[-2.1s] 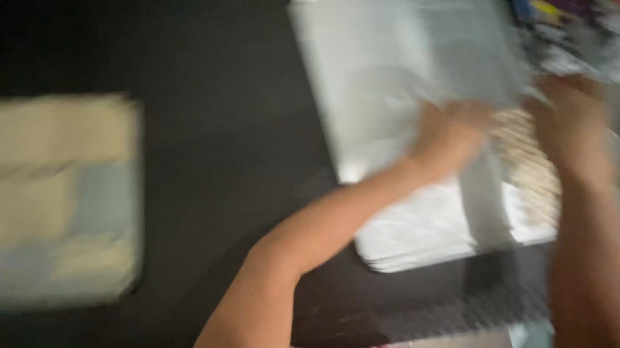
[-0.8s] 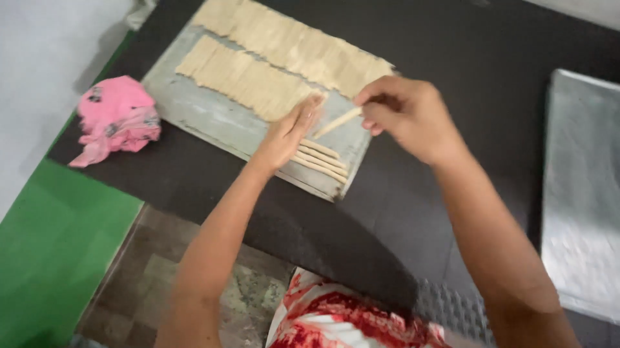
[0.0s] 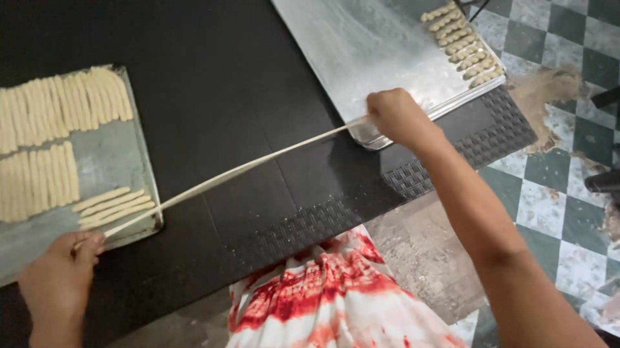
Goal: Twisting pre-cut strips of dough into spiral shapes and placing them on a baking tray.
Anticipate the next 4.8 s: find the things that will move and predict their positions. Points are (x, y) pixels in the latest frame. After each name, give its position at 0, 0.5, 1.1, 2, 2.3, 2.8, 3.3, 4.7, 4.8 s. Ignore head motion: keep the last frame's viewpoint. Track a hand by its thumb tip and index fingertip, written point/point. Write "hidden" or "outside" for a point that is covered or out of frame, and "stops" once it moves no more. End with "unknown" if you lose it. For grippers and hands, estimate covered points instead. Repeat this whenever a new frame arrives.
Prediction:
pale dough strip: (237, 171) (228, 165) (248, 164) (279, 161) (288, 200) (286, 122) (285, 142) (314, 115) (332, 101)
left hand: (95, 237)/(91, 242) (170, 172)/(185, 170) (265, 134)/(267, 131) (249, 86)/(228, 60) (252, 220)/(231, 175) (215, 122)/(223, 110) (243, 105)/(228, 81) (311, 129)/(308, 126) (324, 121)/(324, 117)
right hand: (378, 112)/(381, 120) (300, 120)/(293, 121) (288, 136)/(278, 137) (348, 184)/(343, 160) (350, 205)/(353, 187) (338, 157)/(339, 144) (340, 172)/(334, 150) (314, 136)/(324, 122) (328, 115)/(336, 103)

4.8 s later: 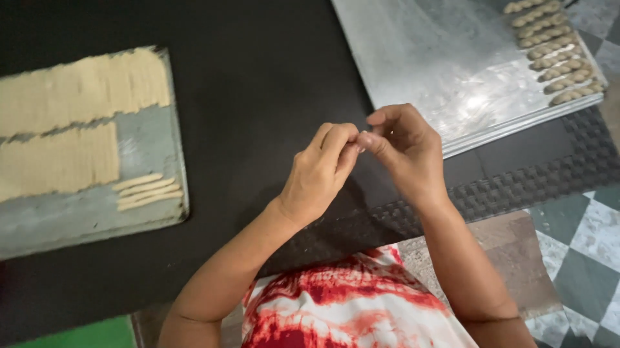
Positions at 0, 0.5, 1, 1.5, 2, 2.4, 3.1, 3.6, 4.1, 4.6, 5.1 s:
pale dough strip: (359, 138) (456, 49) outside hidden hidden hidden outside stops
pale dough strip: (113, 151) (113, 151) (113, 151) (113, 151) (119, 149) (52, 123) (271, 165) (268, 162) (237, 210) (275, 161) (294, 153)
left hand: (354, 142)/(355, 137) (419, 72)/(418, 62) (490, 7)/outside (372, 85)/(367, 49) (110, 268)/(121, 251) (60, 128)/(69, 108) (160, 188)/(164, 191) (153, 182)/(153, 175) (265, 168)/(254, 156) (238, 141)/(239, 135) (232, 106)/(233, 95)
right hand: (360, 135)/(372, 121) (477, 52)/(483, 41) outside (318, 40)/(316, 42) (131, 127)/(126, 119) (95, 113)/(81, 97) (410, 130)/(408, 130) (407, 117)/(415, 120) (257, 153)/(269, 157) (333, 156)/(327, 155) (368, 185)/(373, 160)

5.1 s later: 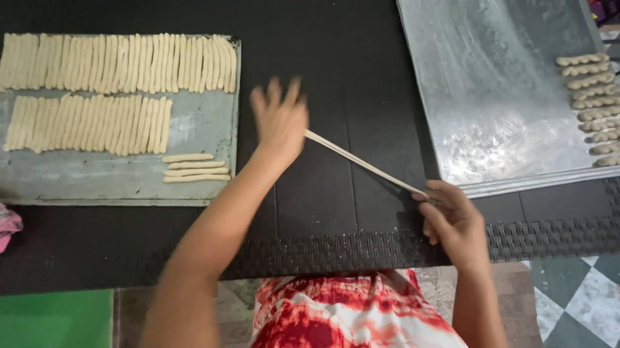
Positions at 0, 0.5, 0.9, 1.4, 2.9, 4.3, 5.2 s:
pale dough strip: (363, 163) (345, 236) (354, 176) (363, 164) (454, 195) (563, 33) hidden
left hand: (302, 108)/(303, 99) (303, 237)/(288, 193) (314, 125)/(326, 120) (363, 98)/(353, 63) (397, 167)/(392, 166) (523, 57)/(534, 40) (175, 217)/(189, 204)
right hand: (423, 208)/(430, 185) (418, 255)/(430, 225) (422, 199)/(431, 184) (414, 199)/(416, 173) (392, 180)/(408, 162) (560, 46)/(563, 43) (182, 109)/(188, 104)

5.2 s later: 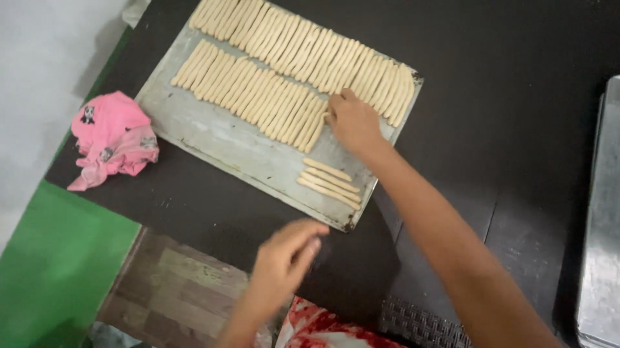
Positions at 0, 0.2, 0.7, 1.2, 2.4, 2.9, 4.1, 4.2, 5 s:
pale dough strip: (317, 130) (322, 142) (495, 273) (501, 281) outside (544, 287) (514, 260) (509, 258) (499, 308)
left hand: (315, 240)/(327, 230) (289, 148)/(292, 126) (351, 231)/(354, 227) (313, 176)/(312, 168) outside (434, 202)/(444, 200) (449, 198)/(467, 186) (452, 195)/(467, 178) (404, 229)/(422, 231)
right hand: (326, 116)/(335, 114) (332, 137)/(336, 134) (595, 275)/(601, 270) outside (537, 295)/(527, 277) (558, 333)/(559, 316) (518, 300)/(525, 287) (513, 298)/(521, 285) (534, 321)/(557, 303)

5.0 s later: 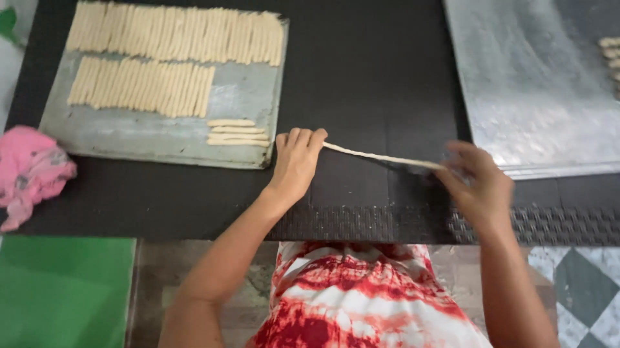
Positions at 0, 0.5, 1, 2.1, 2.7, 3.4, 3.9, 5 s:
pale dough strip: (382, 158) (414, 133) (449, 123) outside hidden hidden hidden hidden
pale dough strip: hidden hidden hidden hidden hidden (278, 42) (279, 49) (407, 161)
left hand: (311, 144)/(324, 138) (399, 134)/(405, 132) (437, 124)/(434, 121) (590, 33)/(587, 29) (470, 107)/(471, 108) (249, 181)/(262, 172) (251, 172)/(263, 165) (279, 170)/(284, 166)
right hand: (440, 170)/(450, 147) (418, 134)/(431, 97) (435, 135)/(451, 121) outside (424, 22)/(418, 21) (273, 24)/(271, 17) (277, 31)/(279, 29) (551, 152)/(551, 156)

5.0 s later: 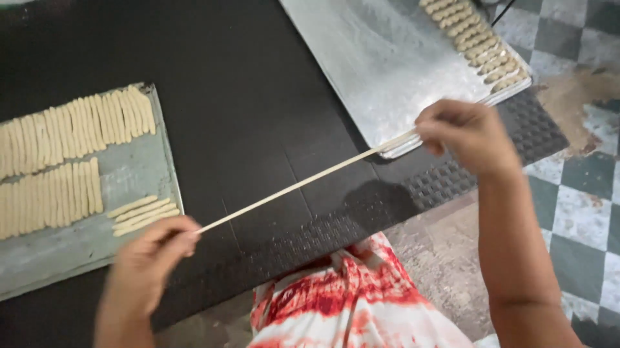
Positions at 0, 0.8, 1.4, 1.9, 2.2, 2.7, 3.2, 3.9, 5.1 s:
pale dough strip: (305, 182) (266, 154) (302, 154) (302, 165) (309, 165) (307, 231) (297, 147) (298, 196) (299, 173)
left hand: (193, 238)/(197, 233) (262, 165)/(258, 138) (281, 148)/(282, 144) (224, 154)/(237, 145) (271, 100)/(249, 75) (238, 244)/(248, 227) (245, 110)/(240, 95) (241, 218)/(235, 196) (295, 174)/(293, 175)
right hand: (417, 126)/(418, 129) (270, 144)/(284, 136) (318, 162)/(309, 148) (376, 184)/(372, 169) (364, 190)/(360, 165) (365, 235)/(362, 220) (347, 163)/(344, 153) (356, 187)/(361, 171) (301, 177)/(314, 170)

